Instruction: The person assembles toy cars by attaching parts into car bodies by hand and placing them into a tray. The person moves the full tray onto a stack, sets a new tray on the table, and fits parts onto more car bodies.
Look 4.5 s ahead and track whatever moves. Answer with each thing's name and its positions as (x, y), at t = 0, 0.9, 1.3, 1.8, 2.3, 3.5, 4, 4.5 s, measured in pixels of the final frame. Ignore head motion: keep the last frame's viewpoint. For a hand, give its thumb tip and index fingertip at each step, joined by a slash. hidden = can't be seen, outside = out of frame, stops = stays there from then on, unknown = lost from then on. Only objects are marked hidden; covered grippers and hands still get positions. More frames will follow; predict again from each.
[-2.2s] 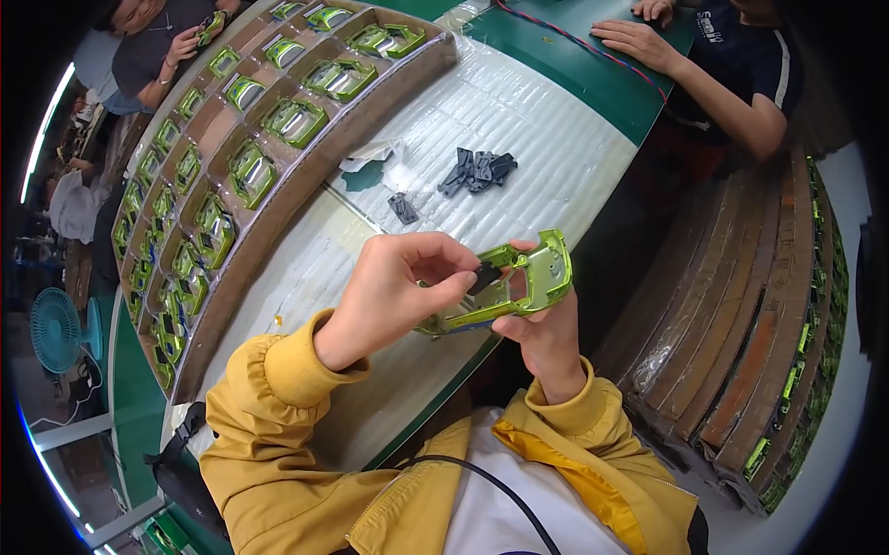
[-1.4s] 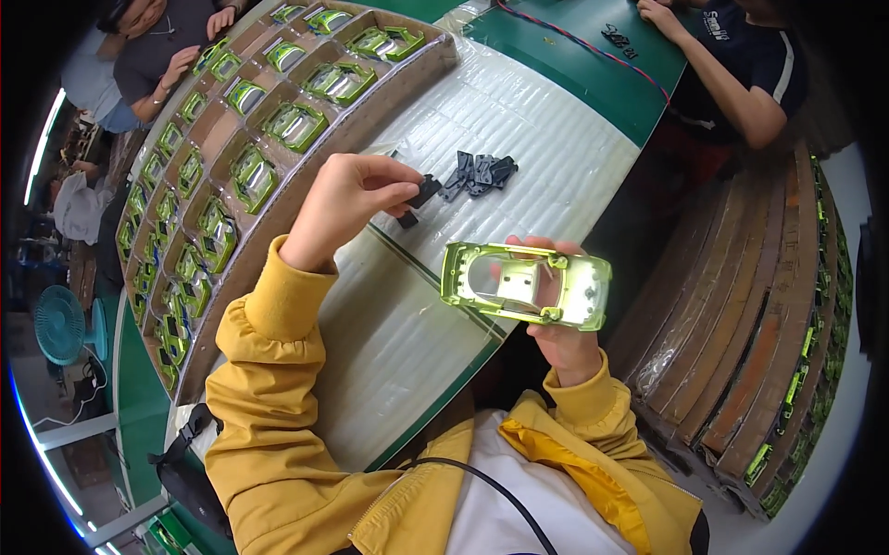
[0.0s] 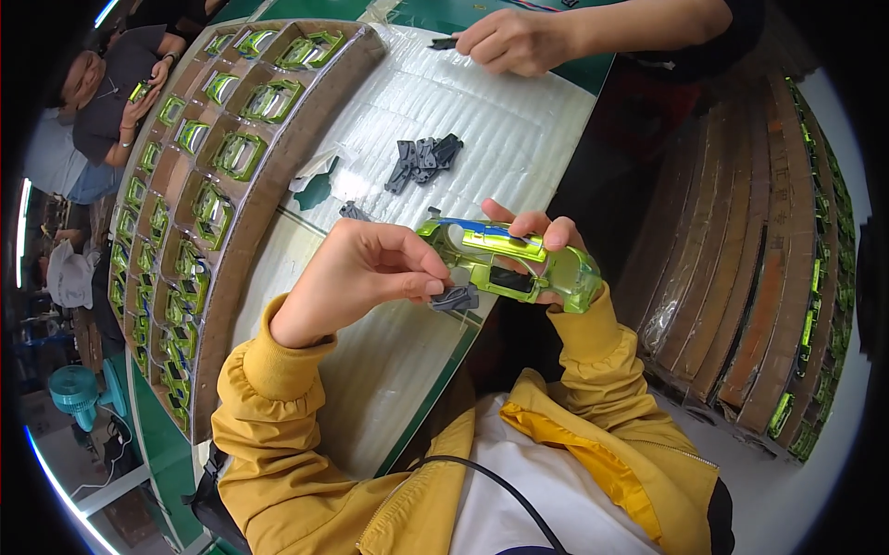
green toy car body: (508, 261) (524, 257) (517, 244) (508, 224) (476, 236) (462, 279) (453, 288) (338, 306)
pile of black plastic parts: (422, 161) (426, 192) (362, 250) stops
small black plastic part: (454, 297) (402, 195) (385, 161) stops
small black plastic part: hidden (448, 67) (442, 69) (436, 119) (427, 208) (429, 247) hidden hidden
left hand: (436, 286)/(441, 276) (428, 213)/(445, 185) (432, 85)/(439, 68) (423, 106)/(419, 96) (414, 219)/(405, 209) (434, 257)/(424, 235) (433, 265)/(437, 240) (391, 279)/(349, 252)
right hand: (535, 307)/(551, 251) (561, 301)/(566, 221) (549, 286)/(548, 193) (525, 266)/(529, 172) (479, 273)/(485, 188) (424, 328)/(464, 233) (415, 343)/(448, 238) (434, 279)/(417, 248)

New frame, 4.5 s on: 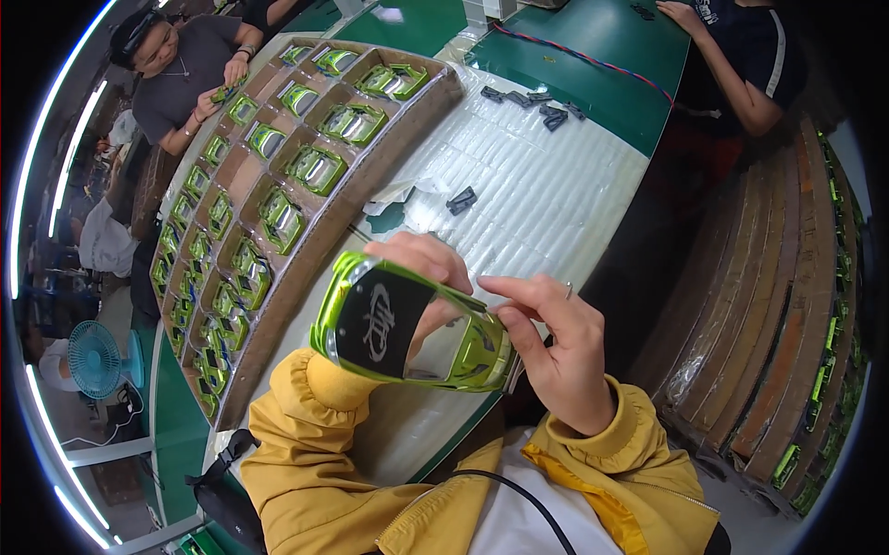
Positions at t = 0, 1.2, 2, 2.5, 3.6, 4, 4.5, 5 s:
green toy car body: (414, 326) (406, 333) (430, 347) (427, 350) (524, 305) (353, 150) hidden hidden
green toy car body: (265, 140) (265, 140) (265, 140) (265, 140) (265, 140) (265, 140) (265, 140) (242, 121)
left hand: (462, 309)/(435, 281) (463, 309)/(447, 281) (458, 322)/(462, 304) (460, 333)/(452, 307) (495, 375)/(470, 235) (375, 198)/(332, 140) (275, 128)/(239, 132) (259, 116)/(213, 116)
right hand: (499, 313)/(489, 285) (458, 320)/(477, 299) (469, 320)/(503, 321) (473, 329)/(497, 312) (512, 380)/(498, 256) (510, 286)/(523, 201) (516, 269)/(516, 226) (516, 266)/(512, 224)

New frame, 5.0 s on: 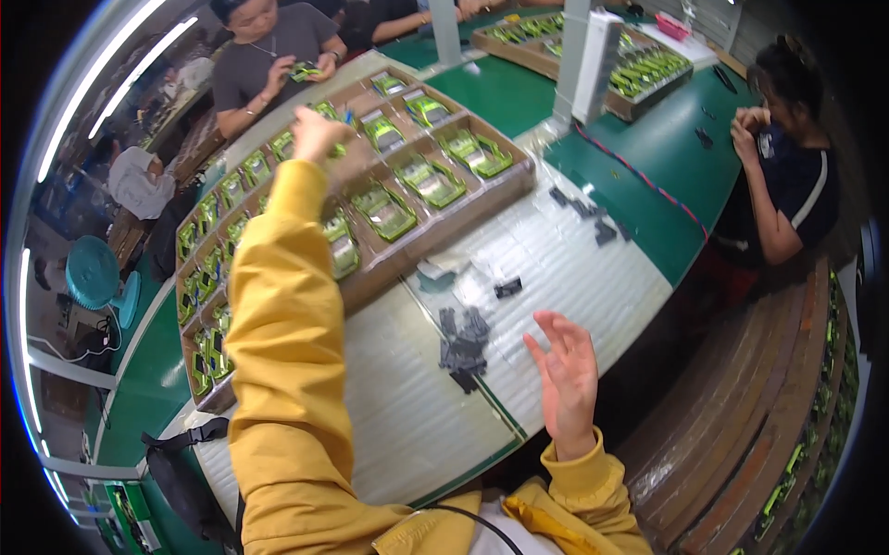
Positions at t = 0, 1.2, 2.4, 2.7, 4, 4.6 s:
green toy car body: (333, 132) (580, 362) (545, 414) (536, 418) (549, 431) (553, 458)
small black plastic part: (508, 289) (507, 284) (537, 434) (532, 440) (546, 456) hidden
left hand: (344, 131)/(301, 110) (503, 289)/(515, 280) (520, 429)/(540, 422) (503, 435)/(536, 430) (512, 456)/(541, 455) (531, 449)/(551, 393)
right hand: (546, 357)/(553, 320) (554, 390)/(598, 329) (524, 429)/(571, 406) (518, 437)/(561, 408) (521, 478)/(575, 405) (534, 466)/(556, 444)

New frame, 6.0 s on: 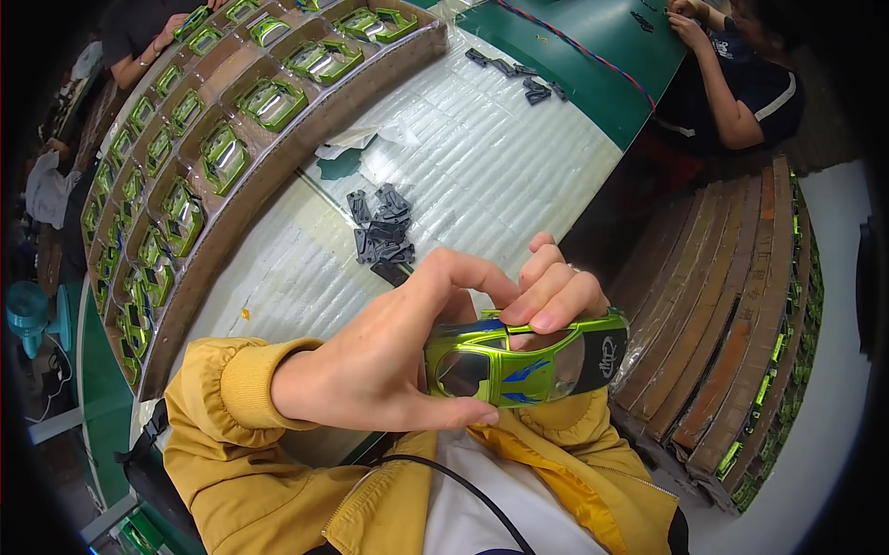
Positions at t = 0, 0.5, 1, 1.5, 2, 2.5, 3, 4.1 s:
green toy car body: (525, 361) (531, 342) (532, 341) (531, 339) (541, 342) (545, 352) (544, 343) (516, 250)
left hand: (483, 422)/(504, 289) (490, 402)/(499, 270) (500, 400)/(504, 262) (502, 398)/(499, 248) (505, 405)/(504, 267) (505, 425)/(498, 248) (510, 413)/(507, 259) (422, 258)/(444, 238)
right hand: (489, 348)/(536, 326) (503, 333)/(531, 309) (495, 339)/(519, 311) (503, 328)/(536, 264) (504, 341)/(529, 309) (503, 345)/(522, 309) (506, 348)/(520, 319) (485, 293)/(555, 241)

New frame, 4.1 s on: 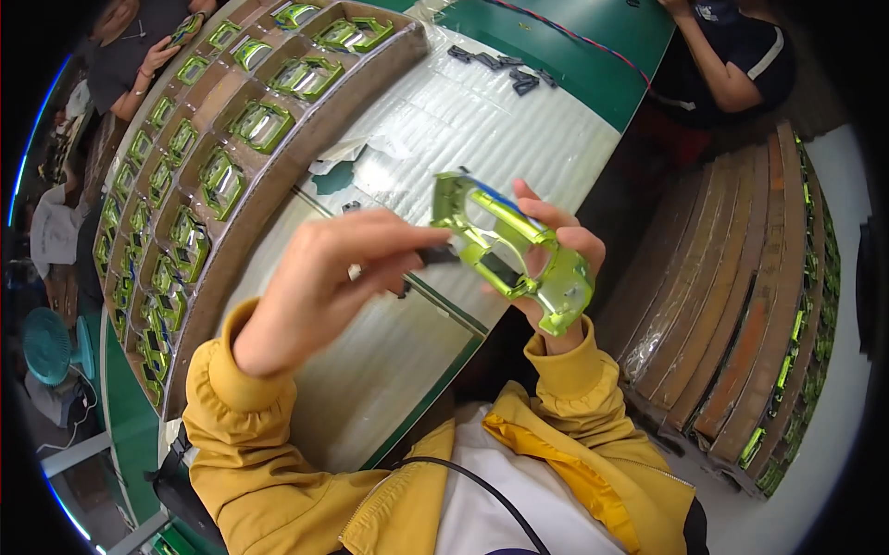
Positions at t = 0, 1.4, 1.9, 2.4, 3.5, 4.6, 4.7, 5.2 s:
green toy car body: (511, 250) (521, 235) (523, 236) (518, 229) (490, 262) (388, 289) (387, 286) (386, 299)
small black plastic part: (488, 60) (488, 60) (474, 112) (489, 118) (471, 230) hidden hidden hidden
left hand: (415, 267)/(436, 245) (467, 78)/(479, 61) (469, 119)/(459, 106) (487, 123)/(472, 114) (471, 233)/(477, 204) (437, 266)/(446, 232) (437, 267)/(445, 245) (423, 262)/(429, 230)
right hand: (484, 295)/(550, 237) (516, 265)/(550, 201) (518, 272)/(548, 202) (510, 262)/(552, 199) (446, 301)/(512, 232) (467, 271)/(488, 256) (468, 269)/(492, 262) (461, 303)/(499, 269)

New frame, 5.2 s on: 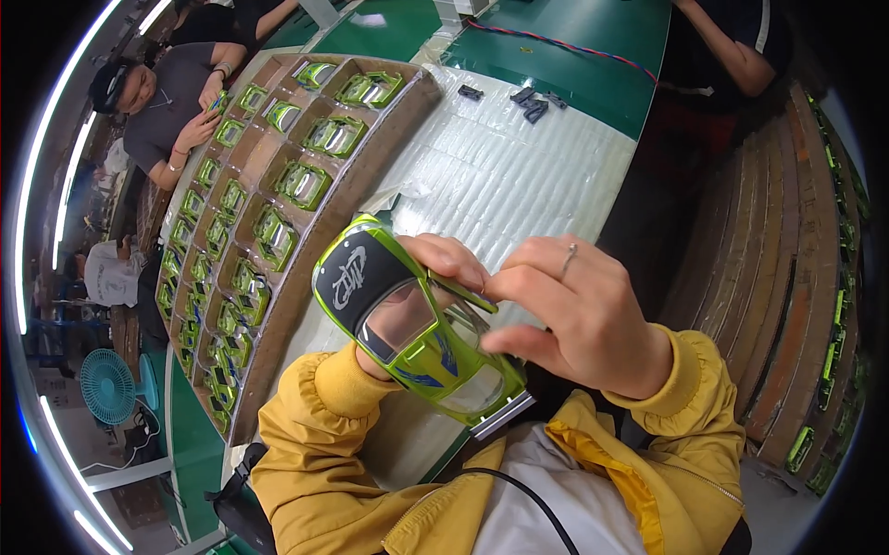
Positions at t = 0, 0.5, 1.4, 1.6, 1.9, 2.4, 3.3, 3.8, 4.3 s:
green toy car body: (417, 330) (441, 299) (461, 291) (459, 295) (452, 302) (451, 302) (280, 149) (270, 153) (250, 161)
green toy car body: (282, 115) (282, 115) (282, 115) (282, 115) (282, 115) (282, 115) (282, 115) (263, 98) (535, 258)
left hand: (446, 298)/(448, 271) (451, 283)/(446, 243) (467, 370)/(454, 299) (474, 371)/(442, 339) (469, 379)/(437, 367) (451, 379)/(426, 219) (278, 116)/(235, 123) (278, 86)/(242, 100) (503, 327)/(471, 215)
right hand: (481, 329)/(514, 297) (471, 384)/(506, 257) (494, 355)/(563, 253) (492, 359)/(562, 257) (487, 364)/(557, 263) (486, 368)/(566, 266) (513, 267)/(532, 209) (515, 264)/(530, 218) (580, 286)/(543, 232)

